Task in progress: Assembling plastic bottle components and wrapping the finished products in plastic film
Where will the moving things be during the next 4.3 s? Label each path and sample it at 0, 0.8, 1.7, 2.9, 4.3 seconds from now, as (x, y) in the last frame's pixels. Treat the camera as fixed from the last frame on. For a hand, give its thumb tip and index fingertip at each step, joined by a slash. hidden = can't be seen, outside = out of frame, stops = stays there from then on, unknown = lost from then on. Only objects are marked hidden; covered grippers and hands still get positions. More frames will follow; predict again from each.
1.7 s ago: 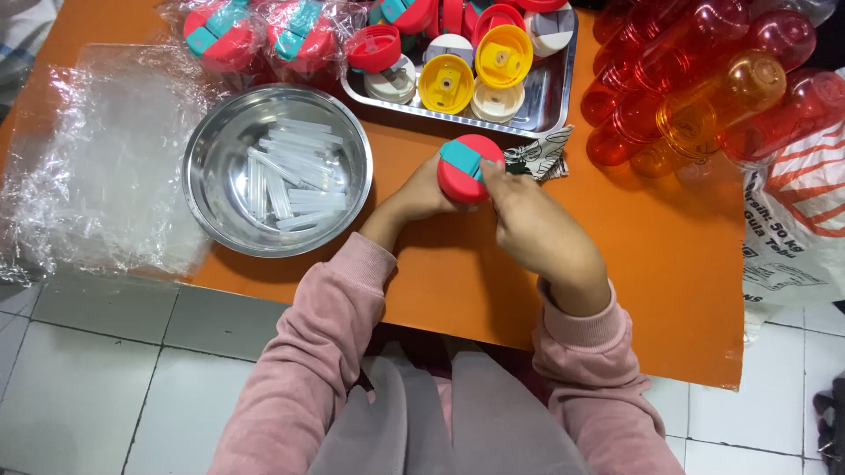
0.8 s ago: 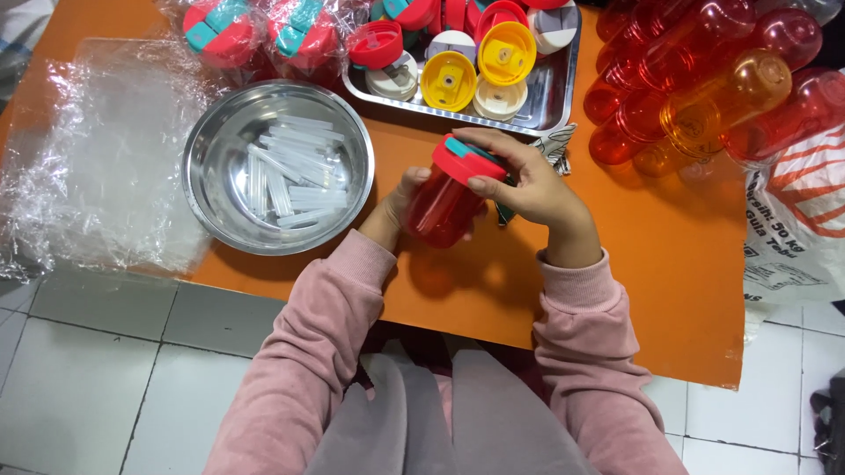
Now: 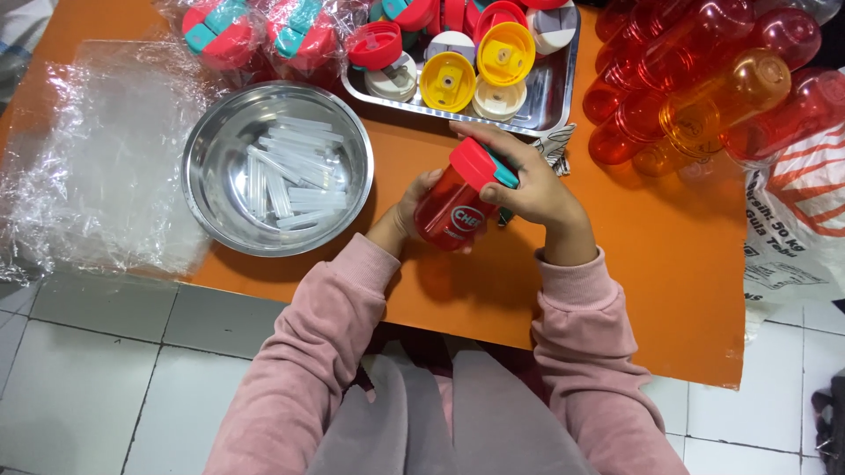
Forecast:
red bottle with red and teal lid: (462, 197) (468, 173) (465, 180) stops
clear plastic bag: (110, 161) (110, 161) (110, 161) (107, 167) (162, 180)
left hand: (445, 178)/(489, 180) (443, 153)/(473, 157) (426, 179)/(437, 164) (148, 214)/(134, 197) (219, 208)/(121, 189)
right hand: (477, 198)/(456, 129) (443, 189)/(469, 125) (466, 203)/(480, 152) (153, 241)/(128, 209) (229, 219)/(215, 178)

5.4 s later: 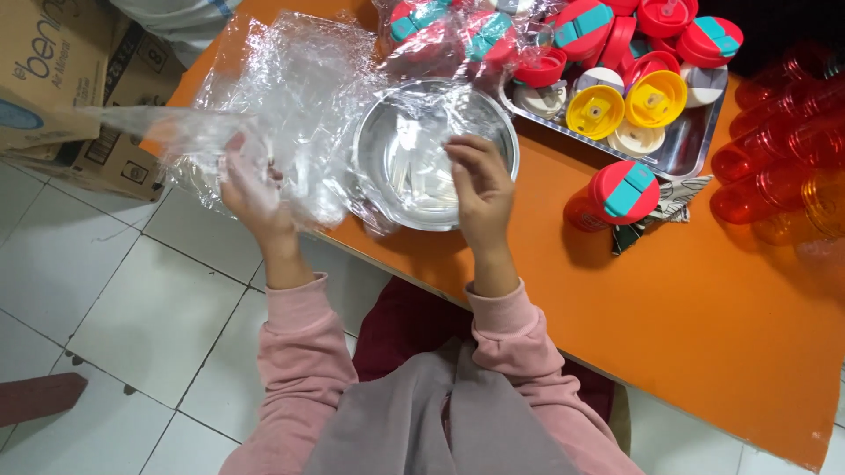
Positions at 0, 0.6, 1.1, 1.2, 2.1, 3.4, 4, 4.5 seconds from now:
clear plastic bag: (211, 142) (99, 149) (167, 141) (250, 160) (520, 193) (654, 217) (623, 194) (631, 209)
left hand: (237, 157)/(240, 137) (82, 219)/(159, 164) (166, 197)/(229, 150) (209, 184)/(273, 143) (464, 187)/(459, 187) (641, 198)/(635, 156) (621, 233)/(626, 217) (616, 230)/(621, 223)
right hand: (456, 161)/(447, 149) (342, 160)/(342, 155) (352, 144)/(338, 125) (374, 147)/(346, 137) (632, 200)/(634, 199) (680, 255)/(677, 254) (609, 251)/(621, 259) (668, 256)/(649, 223)

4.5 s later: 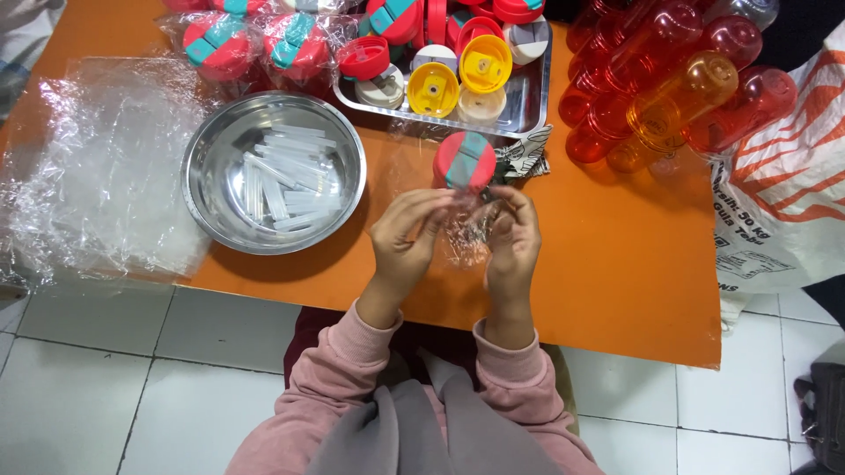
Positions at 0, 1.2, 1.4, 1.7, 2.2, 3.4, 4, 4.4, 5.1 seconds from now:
red bottle with red and teal lid: (463, 169) (463, 169) (469, 171) (471, 173) (548, 152) (462, 159) (511, 133) (463, 149) (452, 137)
clear plastic bag: (452, 185) (436, 126) (431, 127) (422, 128) (447, 136) (442, 141) (485, 112) (464, 132) (458, 136)
left hand: (452, 207)/(453, 200) (399, 129)/(410, 127) (390, 135)/(404, 131) (382, 140)/(395, 137) (426, 147)/(433, 147) (470, 212)/(471, 167) (424, 174)/(385, 151) (440, 167)/(443, 144) (477, 182)/(465, 152)
right hand: (507, 218)/(495, 189) (453, 216)/(466, 140) (461, 209)/(476, 136) (461, 207)/(478, 140) (547, 185)/(634, 116) (454, 193)/(496, 136) (487, 173)/(559, 124) (451, 191)/(512, 121) (457, 181)/(498, 121)

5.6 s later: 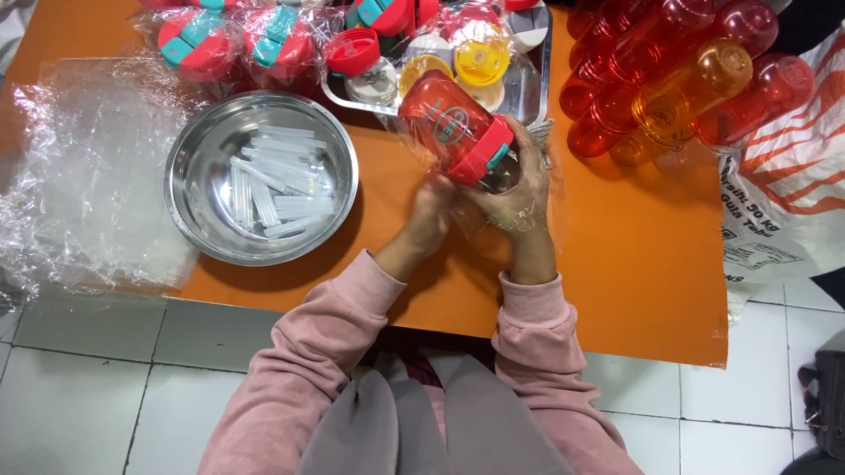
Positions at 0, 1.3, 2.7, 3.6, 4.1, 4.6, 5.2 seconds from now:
red bottle with red and teal lid: (458, 129) (443, 152) (435, 160) (435, 160) (447, 162) stops
clear plastic bag: (469, 139) (469, 165) (452, 165) (442, 152) (451, 160) stops
left hand: (444, 173)/(464, 170) (425, 150)/(448, 164) (427, 189)/(465, 171) (409, 119)/(415, 94) (401, 125)/(405, 124) (398, 127)/(402, 124) (393, 129)/(393, 129)
right hand: (454, 182)/(508, 118) (451, 188)/(474, 134) (470, 238)/(521, 103) (472, 174)/(469, 133) (540, 145)/(521, 122) (499, 159)/(500, 151) (514, 146)/(511, 138)

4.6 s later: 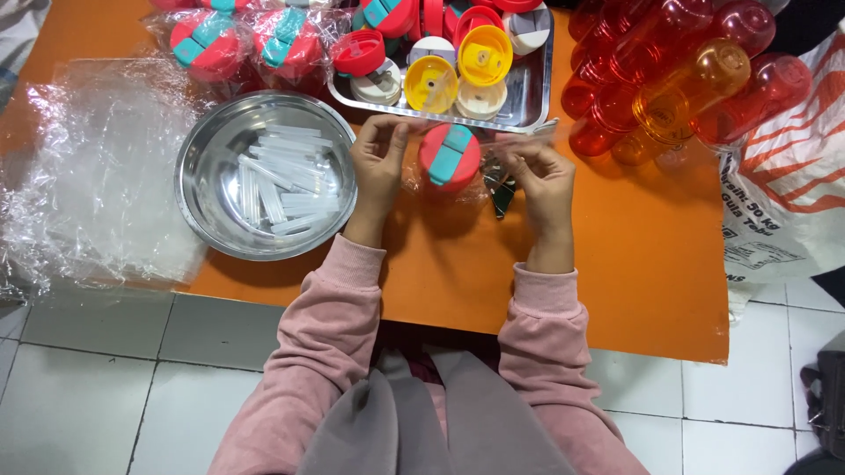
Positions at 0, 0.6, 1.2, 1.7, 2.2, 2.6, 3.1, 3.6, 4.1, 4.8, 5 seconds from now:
left hand: (405, 124)/(409, 120) (400, 125)/(401, 125) (450, 177)/(435, 116) (427, 139)/(431, 147) (422, 147)/(426, 129) (395, 131)/(410, 135) (392, 128)/(404, 138) (395, 124)/(407, 132) (393, 124)/(401, 141) (401, 116)/(406, 129) (387, 112)/(404, 129)
right hand: (504, 155)/(504, 148) (518, 142)/(516, 135) (454, 193)/(485, 125) (432, 195)/(472, 119) (489, 169)/(487, 122) (526, 149)/(510, 142) (531, 143)/(520, 136) (525, 144)/(511, 142) (525, 141)/(518, 152) (531, 136)/(522, 143) (539, 136)/(524, 142)

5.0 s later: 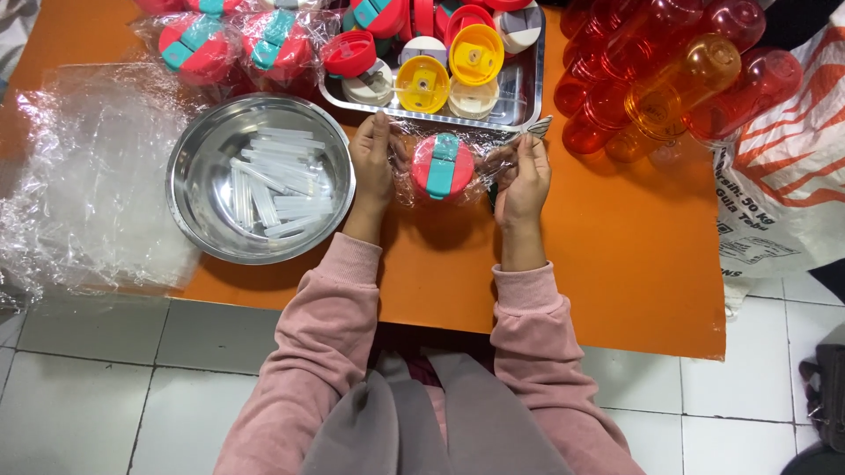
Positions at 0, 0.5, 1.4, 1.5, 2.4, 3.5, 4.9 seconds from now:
red bottle with red and teal lid: (442, 170) (442, 170) (442, 168) (441, 167) (440, 168) (438, 160) (431, 185)
clear plastic bag: (445, 161) (446, 161) (443, 160) (441, 161) (438, 162) (434, 157) (427, 177)
left hand: (379, 114)/(396, 130) (393, 110)/(400, 135) (386, 123)/(390, 141) (387, 126)/(391, 146) (388, 124)/(395, 147) (439, 183)/(390, 144) (403, 158)/(418, 170)
right hand: (532, 136)/(517, 141) (518, 127)/(499, 144) (499, 133)/(488, 151) (498, 138)/(489, 158) (485, 152)/(479, 135) (456, 176)/(469, 163) (406, 253)/(434, 161)

